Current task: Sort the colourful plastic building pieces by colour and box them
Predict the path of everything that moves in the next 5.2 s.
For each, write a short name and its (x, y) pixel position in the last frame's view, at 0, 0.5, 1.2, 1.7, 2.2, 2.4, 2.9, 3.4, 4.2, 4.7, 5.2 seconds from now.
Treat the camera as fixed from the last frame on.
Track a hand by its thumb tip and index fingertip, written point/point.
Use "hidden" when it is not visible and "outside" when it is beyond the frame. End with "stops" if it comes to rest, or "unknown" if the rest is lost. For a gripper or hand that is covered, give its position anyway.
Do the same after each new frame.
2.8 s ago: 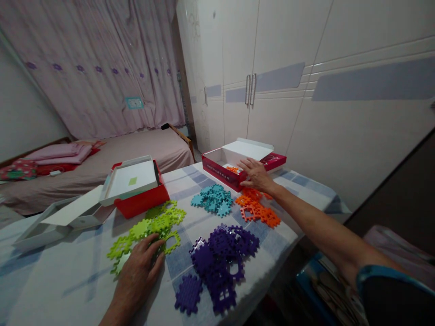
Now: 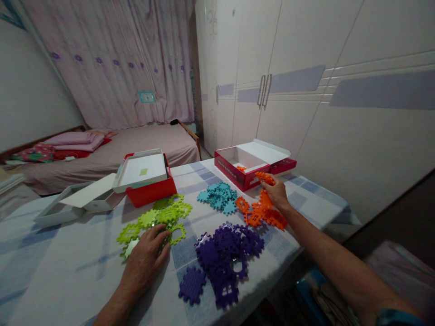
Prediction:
bunch of orange building pieces: (265, 179) (251, 163) (250, 169) (250, 169) hidden hidden hidden hidden hidden hidden hidden
bunch of orange building pieces: (274, 217) (274, 217) (263, 212) (270, 208) (251, 157) (238, 169) (238, 169) (238, 169) (238, 169) (238, 169) hidden
bunch of orange building pieces: (249, 213) (249, 213) (249, 213) (249, 213) (249, 213) (249, 213) (249, 213) (252, 219) (246, 211) (249, 210) (239, 166)
right hand: (262, 181)/(261, 177) (252, 153)/(259, 145) (254, 221)/(255, 203) (266, 210)/(264, 203) (249, 147)/(256, 137) (255, 160)/(254, 166) (251, 196)/(248, 195) (254, 225)/(252, 214) (247, 210)/(250, 207) (249, 209)/(253, 203) (247, 160)/(253, 150)

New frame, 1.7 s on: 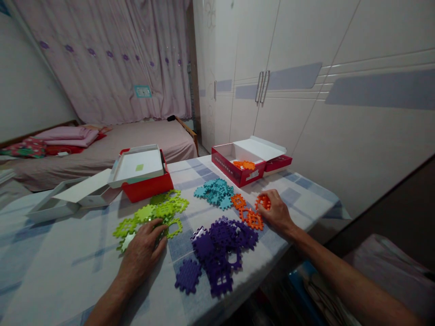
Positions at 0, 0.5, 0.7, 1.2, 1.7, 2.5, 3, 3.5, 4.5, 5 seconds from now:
bunch of orange building pieces: (264, 202) (246, 151) (233, 163) (233, 163) (233, 163) (233, 163) (233, 163) hidden hidden hidden
bunch of orange building pieces: (247, 213) (247, 213) (247, 213) (247, 213) (246, 212) (241, 205) (244, 204) (235, 162) stops
right hand: (260, 204)/(259, 198) (245, 143)/(252, 133) (251, 157)/(250, 162) (246, 191)/(244, 190) (249, 219)/(247, 209) (242, 205)/(245, 202) (244, 204)/(248, 198) (243, 156)/(250, 146) (240, 170)/(242, 163) (267, 154)/(268, 153)

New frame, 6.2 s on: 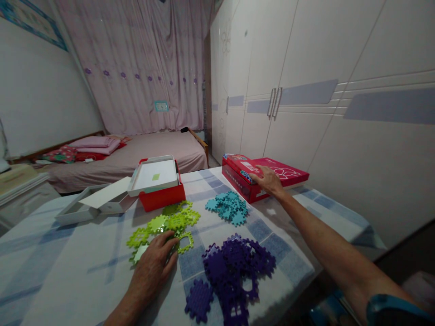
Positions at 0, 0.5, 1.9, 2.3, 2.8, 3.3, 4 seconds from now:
white box lid with green sticker: (154, 176) (154, 176) (154, 176) (154, 176) (154, 176) (154, 176) (139, 170)
left hand: (175, 251)/(180, 242) (175, 250)/(180, 241) (173, 253)/(180, 242) (174, 253)/(180, 242) (174, 253)/(181, 242) (175, 253)/(182, 242) (165, 239)/(164, 224)
right hand: (251, 172)/(255, 166) (248, 178)/(248, 169) (235, 166)/(240, 164) (231, 169)/(236, 167) (244, 186)/(240, 174) (187, 196)/(179, 180) (164, 184)/(165, 182)

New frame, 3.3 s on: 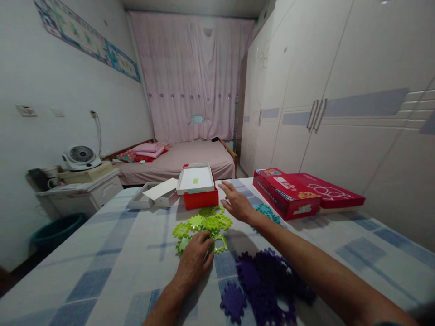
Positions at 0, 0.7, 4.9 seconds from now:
white box lid with green sticker: (196, 179) (187, 174) (172, 208)
left hand: (210, 251)/(216, 243) (205, 236)/(204, 223) (162, 224)/(163, 215)
right hand: (224, 201)/(218, 186) (205, 188)/(205, 186) (305, 244)/(303, 228)

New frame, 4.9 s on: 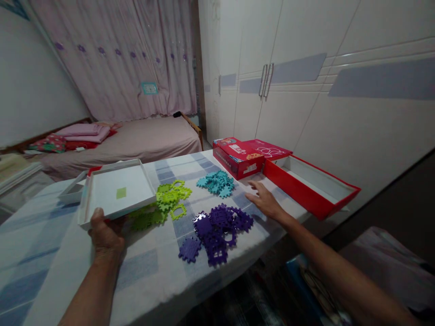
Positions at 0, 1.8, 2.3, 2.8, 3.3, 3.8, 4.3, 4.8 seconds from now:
white box lid with green sticker: (118, 191) (136, 185) (140, 188) stops
bunch of teal building pieces: (218, 183) (209, 176) (253, 148) (278, 167) stops
bunch of teal building pieces: hidden hidden (227, 187) (227, 187) (226, 187) (222, 178) (212, 173) (209, 174)
left hand: (103, 209)/(105, 200) (119, 201)/(124, 195) (123, 201)/(128, 196) (125, 201)/(129, 195) (124, 201)/(128, 196) (124, 201)/(128, 196) (124, 201)/(127, 194) (126, 200)/(131, 195)
right hand: (246, 193)/(247, 182) (216, 179)/(219, 170) (256, 152)/(269, 146) (288, 158)/(293, 148) (229, 196)/(227, 185) (220, 182)/(223, 178) (212, 174)/(210, 167) (206, 183)/(208, 169)

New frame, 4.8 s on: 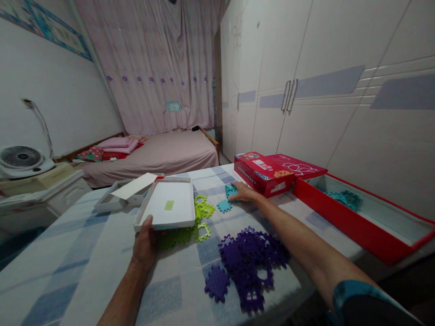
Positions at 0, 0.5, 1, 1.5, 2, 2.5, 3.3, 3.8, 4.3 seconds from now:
white box lid with green sticker: (168, 204) (168, 204) (168, 204) (168, 204) (169, 204) (169, 204) (170, 204) (169, 204) (170, 194)
bunch of teal building pieces: (232, 191) (230, 190) (335, 172) (373, 219) stops
bunch of teal building pieces: (226, 204) (226, 204) (226, 204) (226, 204) (224, 201) (220, 199) (225, 190) (308, 175) hidden
right hand: (229, 200)/(230, 184) (231, 195)/(229, 185) (325, 173)/(334, 163) (258, 197)/(255, 186) (221, 213)/(220, 189) (222, 210)/(218, 190) (231, 193)/(227, 192) (306, 177)/(305, 174) (323, 209)/(324, 190)

